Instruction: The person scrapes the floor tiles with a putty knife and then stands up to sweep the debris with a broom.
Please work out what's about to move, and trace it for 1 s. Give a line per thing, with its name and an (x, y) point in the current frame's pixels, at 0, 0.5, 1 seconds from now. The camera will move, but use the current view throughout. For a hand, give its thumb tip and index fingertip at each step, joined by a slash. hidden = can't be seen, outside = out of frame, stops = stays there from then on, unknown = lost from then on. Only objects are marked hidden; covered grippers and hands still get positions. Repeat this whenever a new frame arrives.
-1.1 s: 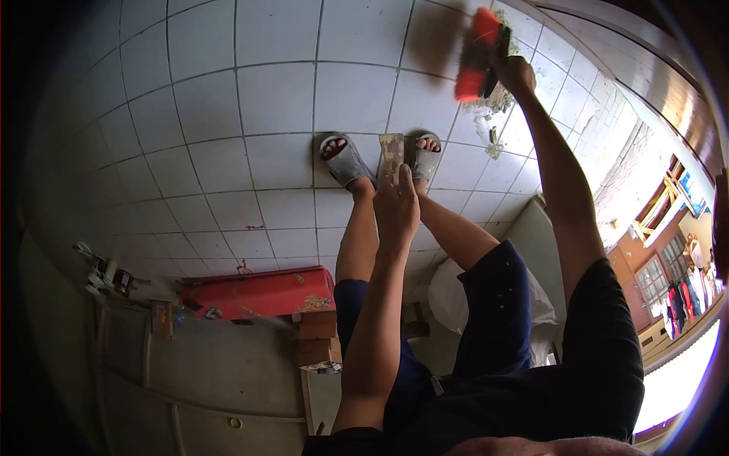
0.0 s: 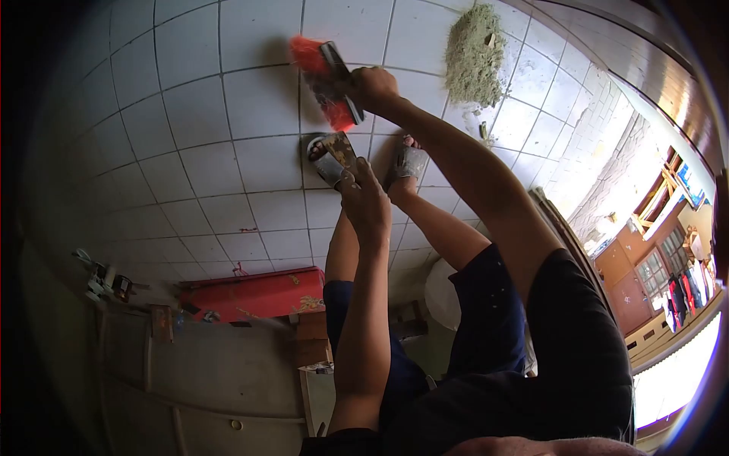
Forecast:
red-bristled broom head: (328, 83) (461, 68) (537, 214)
metal putty knife: (343, 154) (348, 164) (356, 334)
left hand: (362, 161)/(369, 173) (374, 176)/(378, 183) (392, 353)/(375, 333)
right hand: (343, 85)/(359, 86) (470, 73)/(484, 84) (553, 233)/(557, 231)

